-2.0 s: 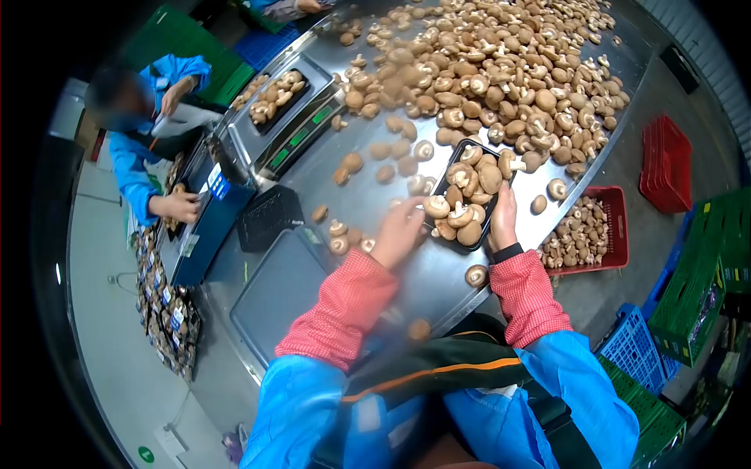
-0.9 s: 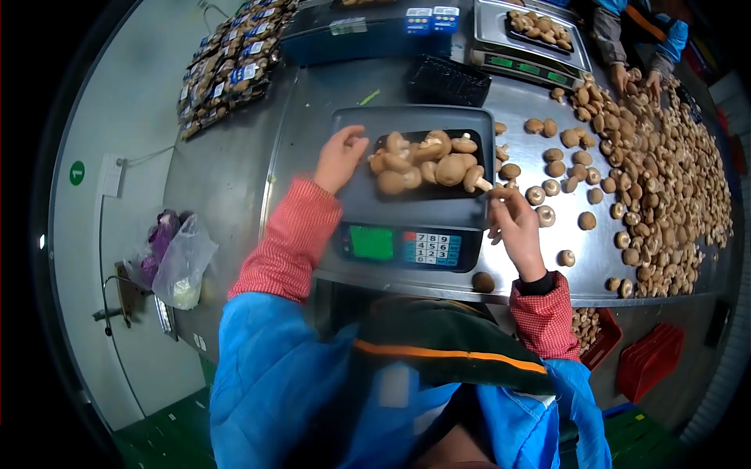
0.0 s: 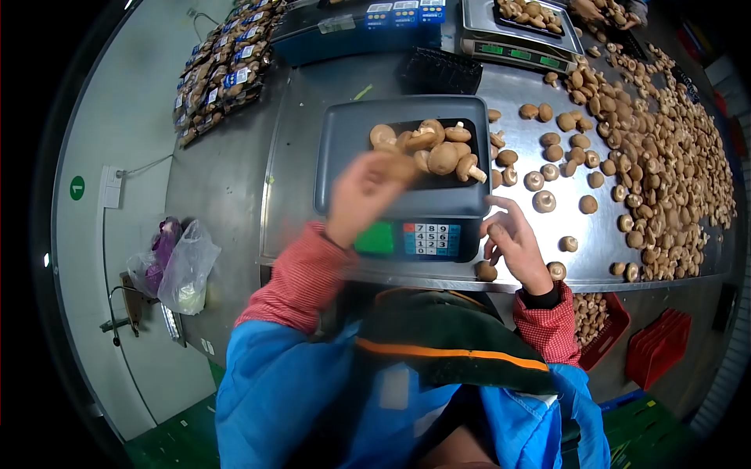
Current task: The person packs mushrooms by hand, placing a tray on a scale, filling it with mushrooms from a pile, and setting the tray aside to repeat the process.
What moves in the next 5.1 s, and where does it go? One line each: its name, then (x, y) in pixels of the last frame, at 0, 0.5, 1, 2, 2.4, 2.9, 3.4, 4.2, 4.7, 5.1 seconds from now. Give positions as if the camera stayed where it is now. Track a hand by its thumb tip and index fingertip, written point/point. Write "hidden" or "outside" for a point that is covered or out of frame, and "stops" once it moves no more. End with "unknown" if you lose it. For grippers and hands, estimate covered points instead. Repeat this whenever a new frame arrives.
left hand: (397, 185)/(395, 159) (468, 295)/(477, 280) (410, 158)/(383, 104) (345, 114)/(351, 99) (361, 123)/(364, 111) (381, 154)/(372, 143) (382, 153)/(382, 144) (365, 158)/(362, 147) (406, 151)/(395, 134) (347, 170)/(346, 160)
right hand: (489, 224)/(486, 206) (620, 313)/(613, 307) (491, 185)/(515, 178) (461, 149)/(457, 132) (465, 154)/(465, 134) (473, 176)/(473, 167) (471, 183)/(471, 179) (492, 175)/(490, 171) (484, 183)/(482, 178) (511, 170)/(511, 164)

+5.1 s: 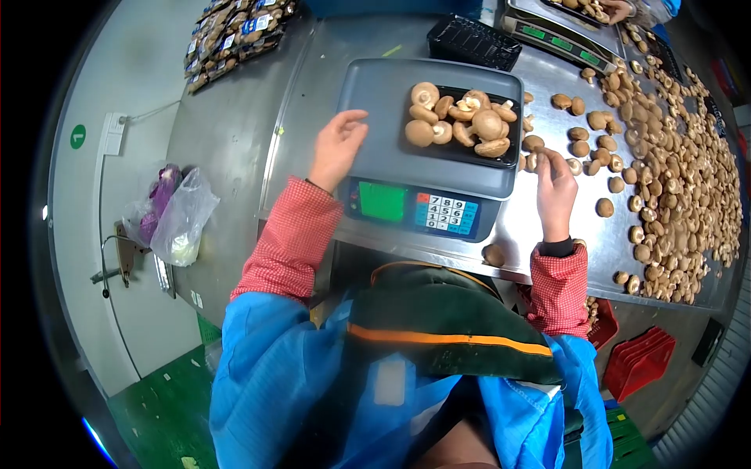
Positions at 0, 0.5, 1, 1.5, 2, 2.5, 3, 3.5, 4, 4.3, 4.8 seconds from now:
black plastic mushroom tray: (462, 124) (461, 120) (404, 46) (371, 38) stops
black plastic mushroom tray: hidden hidden (479, 34) (467, 33) (474, 13) (573, 205) (636, 242) (637, 261) (641, 249) (626, 222) (626, 214)
left hand: (366, 128)/(366, 118) (400, 131)/(402, 121) (345, 65)/(346, 51) (335, 53)/(332, 45) (347, 23)/(346, 17) (556, 163)/(565, 153) (556, 131)/(582, 92) (580, 150)/(610, 127) (593, 184)/(626, 158) (600, 194)/(631, 164) (617, 235)/(653, 201)
right hand: (541, 157)/(541, 151) (525, 142)/(528, 131) (514, 66)/(515, 65) (473, 61)/(477, 58) (483, 36)/(486, 35) (578, 201)/(595, 183) (644, 250)/(651, 254) (644, 273)/(654, 273) (646, 260)/(655, 261) (634, 230)/(643, 230) (640, 222)/(633, 211)

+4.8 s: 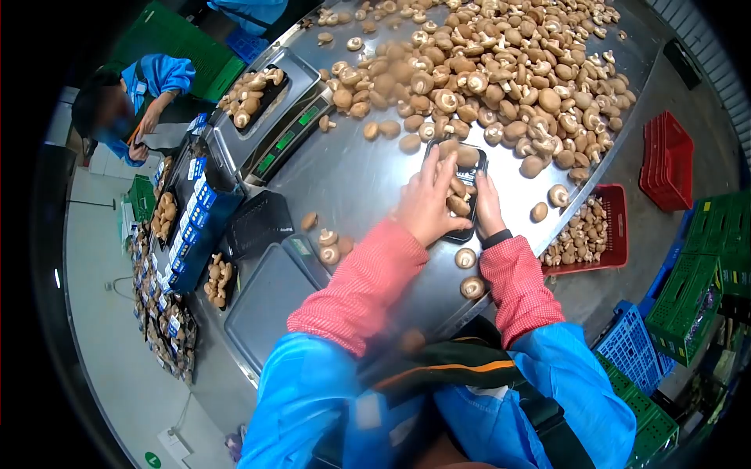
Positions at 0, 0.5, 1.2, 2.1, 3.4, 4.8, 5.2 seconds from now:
black plastic mushroom tray: (455, 191) (448, 223) (309, 294) (281, 330) (281, 330) (281, 330) (276, 325)
brown shiitake mushroom: hidden hidden hidden hidden hidden (357, 283) (286, 332)
left hand: (465, 224)/(452, 155) (400, 253)/(393, 222) (280, 319)/(282, 299) (250, 351)/(245, 340) (267, 364)/(251, 356) (268, 352)/(251, 350) (269, 341)/(246, 332)
right hand: (479, 171)/(466, 168) (485, 205)/(470, 196) (447, 279)/(445, 260) (280, 330)/(267, 315) (393, 259)/(387, 249) (361, 285)/(353, 268) (292, 331)/(274, 328)

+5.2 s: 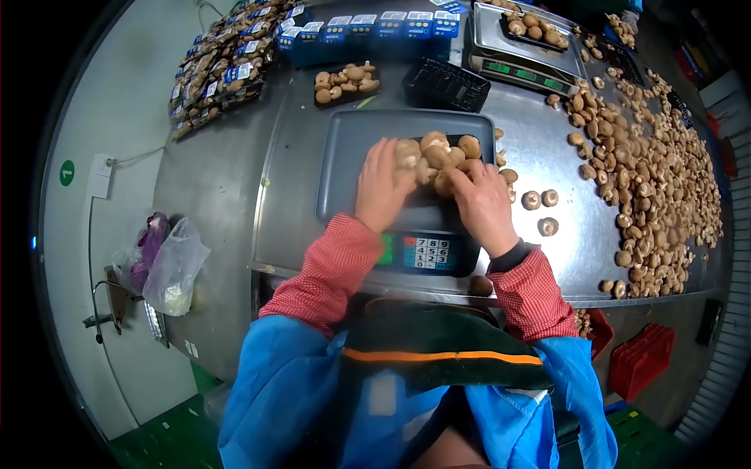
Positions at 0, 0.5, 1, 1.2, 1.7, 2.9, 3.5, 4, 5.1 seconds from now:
black plastic mushroom tray: (432, 166) (426, 161) (426, 161) (426, 161) (426, 161) (424, 160) (398, 98) (372, 3) outside
brown shiitake mushroom: (481, 286) (481, 286) (481, 286) (481, 286) (481, 286) (481, 286) (414, 132) (356, 96) outside
brown shiitake mushroom: (448, 182) (455, 181) (443, 181) (531, 209) hidden hidden hidden hidden hidden
left hand: (408, 170)/(391, 140) (381, 183)/(373, 173) (375, 176)/(370, 159) (368, 170)/(358, 148) (386, 157)/(376, 134) (373, 168)/(369, 159) (343, 108)/(346, 100) (337, 13)/(332, 12) (344, 5)/(336, 2)
right hand: (463, 187)/(454, 167) (493, 179)/(489, 173) (447, 192)/(455, 168) (525, 217)/(537, 204) (517, 290)/(527, 283) (484, 165)/(486, 160) (457, 97)/(463, 95) (452, 102)/(455, 101) (450, 105)/(454, 102)

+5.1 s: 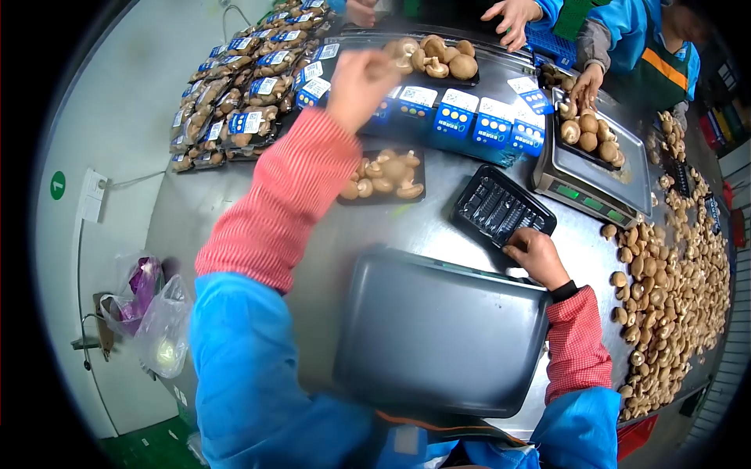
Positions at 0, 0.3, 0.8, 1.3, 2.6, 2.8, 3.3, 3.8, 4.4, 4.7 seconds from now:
black plastic mushroom tray: (503, 211) (506, 211) (514, 211) (545, 343) (622, 329) (617, 334) (613, 372) (598, 374) (474, 355) (470, 356)
left hand: (398, 75)/(387, 65) (433, 47)/(436, 21) (436, 161)/(437, 151) (516, 299)/(520, 268) (627, 325)/(653, 282) (621, 348)/(649, 310) (631, 376)/(640, 341) (565, 367)/(577, 348) (423, 311)/(441, 299) (382, 312)/(391, 294)
right hand: (508, 250)/(513, 246) (509, 250)/(513, 247) (522, 243)/(527, 240) (564, 394)/(599, 375) (636, 334)/(642, 330) (638, 339)/(635, 332) (634, 381)/(629, 366) (620, 388)/(610, 370) (561, 379)/(578, 370) (566, 376)/(577, 369)

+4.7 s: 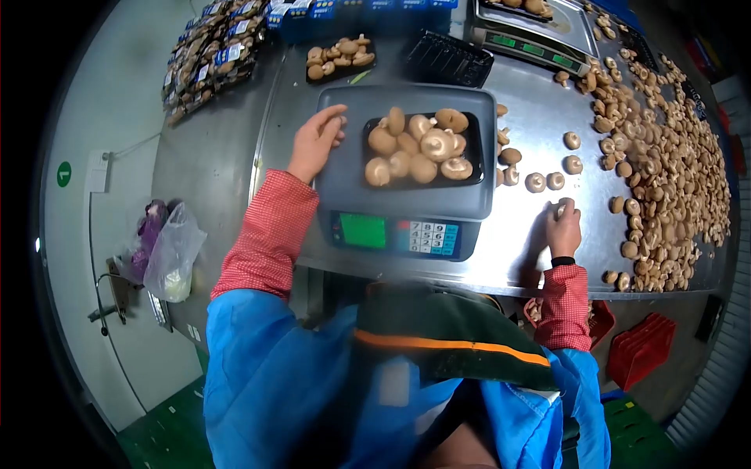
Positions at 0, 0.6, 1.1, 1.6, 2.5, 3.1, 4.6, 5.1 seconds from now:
black plastic mushroom tray: (422, 150) (422, 150) (422, 150) (422, 150) (422, 150) (422, 150) outside outside
black plastic mushroom tray: (448, 60) (448, 60) (448, 60) (448, 60) (448, 60) (448, 60) (446, 59) (473, 72)
left hand: (338, 121)/(345, 109) (362, 179)/(373, 158) (378, 176)/(378, 160) (369, 175)/(363, 151) (368, 177)/(363, 152) (367, 177)/(361, 148) outside (446, 31)/(449, 33)
right hand: (551, 208)/(562, 202) (542, 179)/(551, 163) (463, 120)/(468, 111) (466, 117)/(471, 99) (431, 178)/(449, 178) (430, 177)/(442, 178) (453, 77)/(454, 78) (485, 108)/(494, 105)

